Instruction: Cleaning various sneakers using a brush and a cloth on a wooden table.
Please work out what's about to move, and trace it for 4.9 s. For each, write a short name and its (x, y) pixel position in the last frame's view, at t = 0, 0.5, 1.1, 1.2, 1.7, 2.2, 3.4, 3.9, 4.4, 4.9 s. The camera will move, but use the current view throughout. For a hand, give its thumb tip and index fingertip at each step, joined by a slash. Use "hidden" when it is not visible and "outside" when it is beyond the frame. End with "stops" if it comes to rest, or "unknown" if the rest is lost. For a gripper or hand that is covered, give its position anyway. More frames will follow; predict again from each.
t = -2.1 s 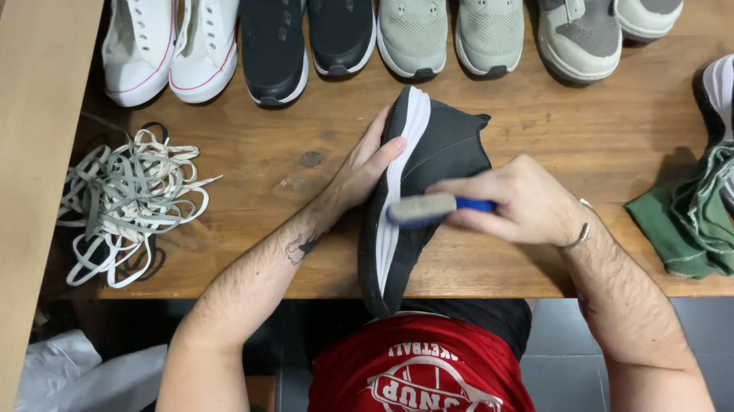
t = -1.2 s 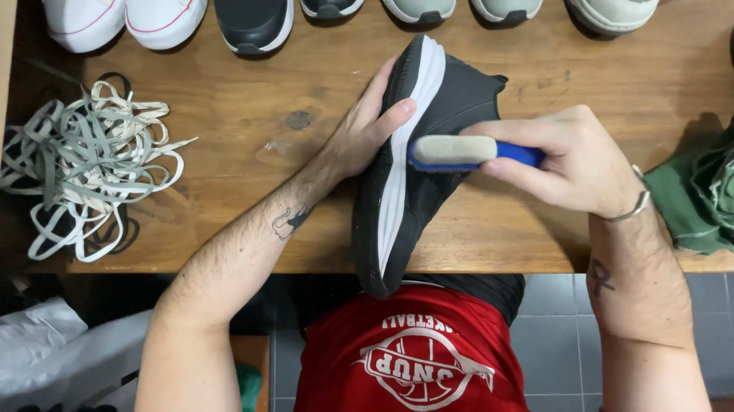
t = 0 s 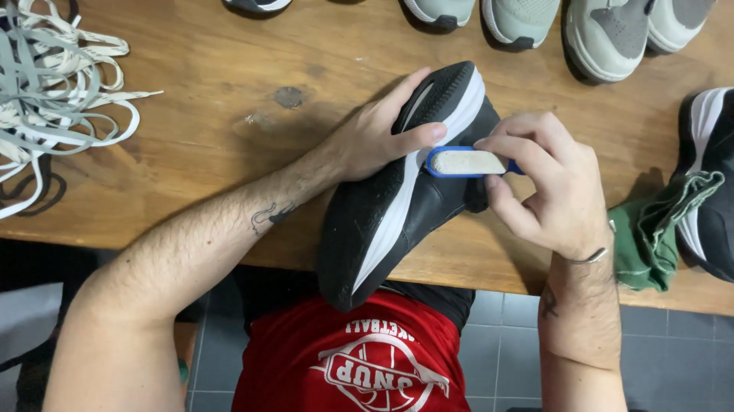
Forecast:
black high-top sneaker with white sole: (411, 183) (408, 185) (416, 185) (418, 184) (413, 186) (417, 182) (420, 174) (390, 92) (381, 45) (399, 48)
blue-handled brush: (479, 162) (465, 167) (460, 210) (457, 224) (477, 168) (455, 218) (476, 162) (487, 170) (480, 154) (485, 154)
left hand: (441, 128)/(427, 65) (443, 127)/(428, 67) (444, 135)/(432, 70) (444, 131)/(431, 71) (447, 131)/(433, 74) (446, 127)/(431, 74) (434, 105)/(433, 67) (356, 30)/outside (316, 33)/outside (364, 70)/outside
right hand: (491, 171)/(480, 149) (454, 175)/(471, 153) (441, 223)/(453, 191) (443, 239)/(448, 209) (462, 176)/(476, 153) (438, 232)/(444, 201) (465, 172)/(473, 132) (475, 173)/(474, 144) (420, 197)/(450, 102) (420, 199)/(444, 107)

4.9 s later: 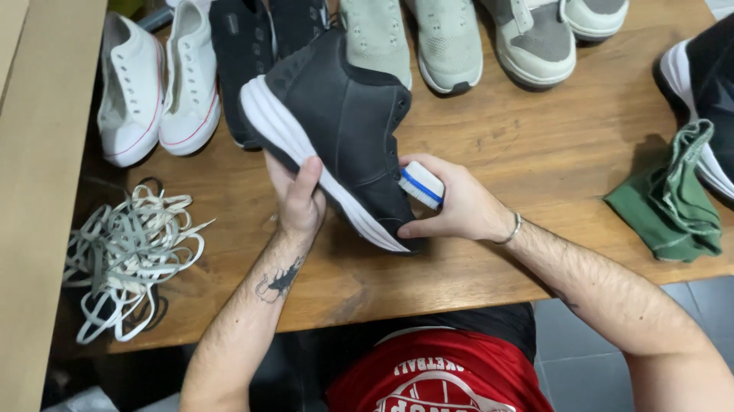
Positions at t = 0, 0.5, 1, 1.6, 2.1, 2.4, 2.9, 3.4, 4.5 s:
black high-top sneaker with white sole: (338, 137) (307, 171) (427, 174) (425, 171) (412, 167) (420, 179) (433, 182) (438, 196) (431, 181)
blue-handled brush: (424, 187) (482, 150) (556, 121) (598, 108) stops
green cloth: (672, 199) (672, 199) (672, 199) (672, 199) (672, 199) (672, 199) (672, 199) (672, 199) (509, 161)
left hand: (321, 160)/(275, 117) (354, 193)/(317, 163) (419, 222)/(420, 211) (437, 219)/(475, 214) (455, 235)/(475, 201) (416, 205)/(376, 125) (403, 245)/(393, 154) (395, 253)/(392, 162) (404, 243)/(389, 156)
right hand: (393, 236)/(391, 162) (472, 158)/(480, 144) (551, 127)/(541, 115) (495, 116)/(491, 120) (468, 148)/(464, 125) (477, 166)/(466, 116) (507, 180)/(530, 100) (680, 233)/(730, 215) (480, 193)/(491, 154)

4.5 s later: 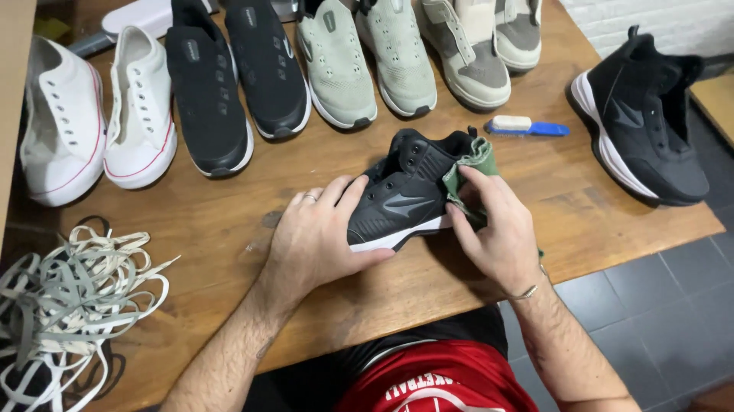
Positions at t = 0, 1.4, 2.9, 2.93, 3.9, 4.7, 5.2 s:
black high-top sneaker with white sole: (407, 197) (375, 202) (397, 188) (398, 187) (395, 179) (404, 191) (398, 170)
green cloth: (471, 174) (425, 175) (392, 177) (396, 178) (460, 160) (471, 194) (406, 208)
left hand: (388, 258)/(365, 176) (393, 254)/(361, 184) (390, 246)/(358, 184) (390, 246)/(357, 184) (379, 230)/(350, 189) (384, 242)/(347, 201) (378, 219)/(339, 188)
right hand: (453, 204)/(460, 168) (404, 223)/(397, 185) (406, 202)/(388, 179) (411, 204)/(392, 182) (471, 184)/(454, 154) (464, 206)/(476, 172) (409, 249)/(395, 219)

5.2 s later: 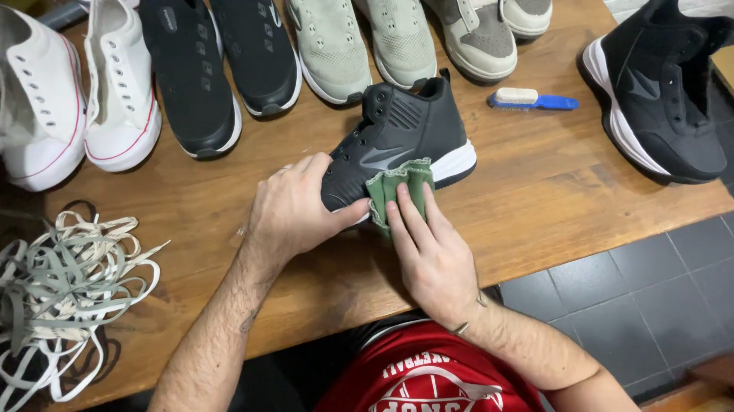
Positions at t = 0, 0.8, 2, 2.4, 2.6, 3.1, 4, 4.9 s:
black high-top sneaker with white sole: (392, 151) (381, 141) (390, 195) (384, 194) (387, 189) (389, 187) (416, 201) (383, 193)
green cloth: (400, 192) (332, 190) (480, 243) (428, 221) (402, 227) (344, 241) (466, 240) (443, 221)
left hand: (371, 204)/(331, 170) (347, 251)/(323, 148) (330, 268)/(341, 174) (323, 271)/(338, 173) (325, 270)/(341, 173) (322, 269)/(342, 174) (381, 313)/(385, 205) (388, 237)/(347, 138)
right hand: (403, 235)/(388, 204) (342, 225)/(327, 205) (499, 237)/(491, 224) (418, 235)/(426, 204) (399, 250)/(393, 219) (345, 273)/(331, 245) (463, 221)/(457, 225) (439, 236)/(429, 202)

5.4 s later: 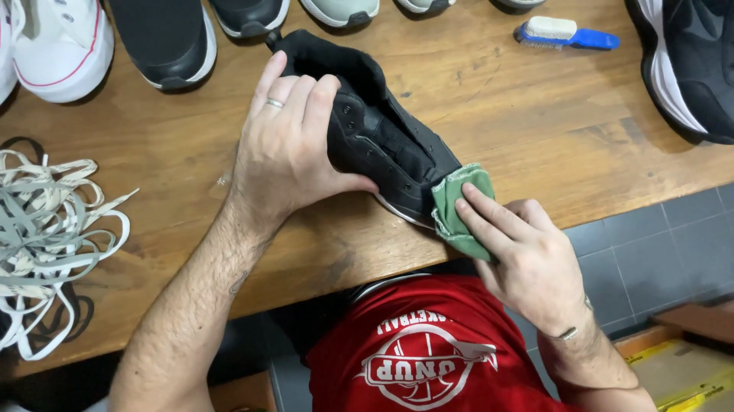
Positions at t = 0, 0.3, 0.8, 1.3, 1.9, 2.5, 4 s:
black high-top sneaker with white sole: (373, 137) (377, 135) (376, 137) (357, 152) (355, 155) (362, 154) (374, 153)
green cloth: (463, 209) (453, 212) (474, 245) (474, 206) (422, 144) (493, 227) (466, 140)
left hand: (390, 184)/(332, 82) (397, 187)/(336, 82) (368, 183)/(324, 104) (337, 193)/(311, 177) (337, 187)/(312, 172) (339, 178)/(321, 131) (322, 125)/(260, 170)
right hand: (473, 242)/(457, 202) (461, 242)/(440, 208) (495, 286)/(459, 252) (475, 220)/(458, 195) (419, 154)/(401, 138) (490, 241)/(478, 219) (451, 167)/(443, 136)

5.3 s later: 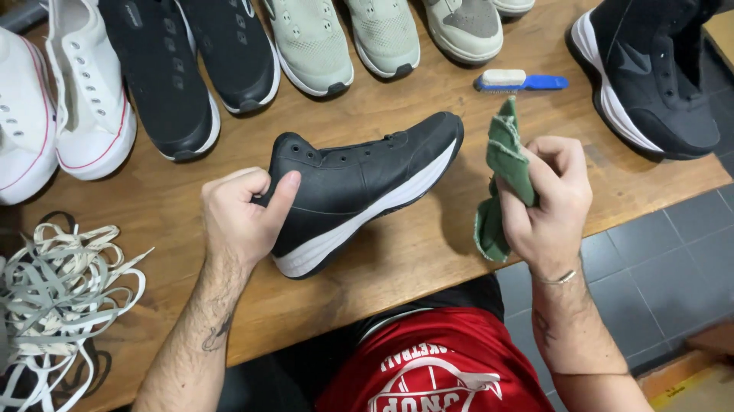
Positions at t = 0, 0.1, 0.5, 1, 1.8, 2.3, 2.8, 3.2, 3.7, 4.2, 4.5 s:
black high-top sneaker with white sole: (361, 185) (361, 187) (362, 188) (363, 194) (366, 195) (368, 195) (369, 195) (371, 195) (373, 198) stops
green cloth: (505, 177) (480, 169) (430, 191) (450, 190) (446, 197) (448, 198) (450, 200) (451, 201) (450, 206) (453, 212) (454, 214)
left hand: (296, 170)/(253, 214) (297, 173)/(255, 217) (299, 173)/(256, 219) (313, 186)/(267, 228) (321, 196)/(273, 235) (325, 197)/(276, 235) (327, 199)/(278, 236) (328, 201)/(282, 235) (328, 203)/(284, 235) (333, 206)/(283, 236) (334, 208)/(284, 238)
right hand: (505, 164)/(502, 154) (478, 160)/(476, 148) (429, 206)/(414, 183) (425, 200)/(415, 175) (426, 190)/(424, 182) (426, 192)/(424, 186) (427, 195)/(426, 190) (427, 197)/(425, 193) (429, 200)/(426, 188) (434, 208)/(434, 205) (434, 210)/(434, 209)

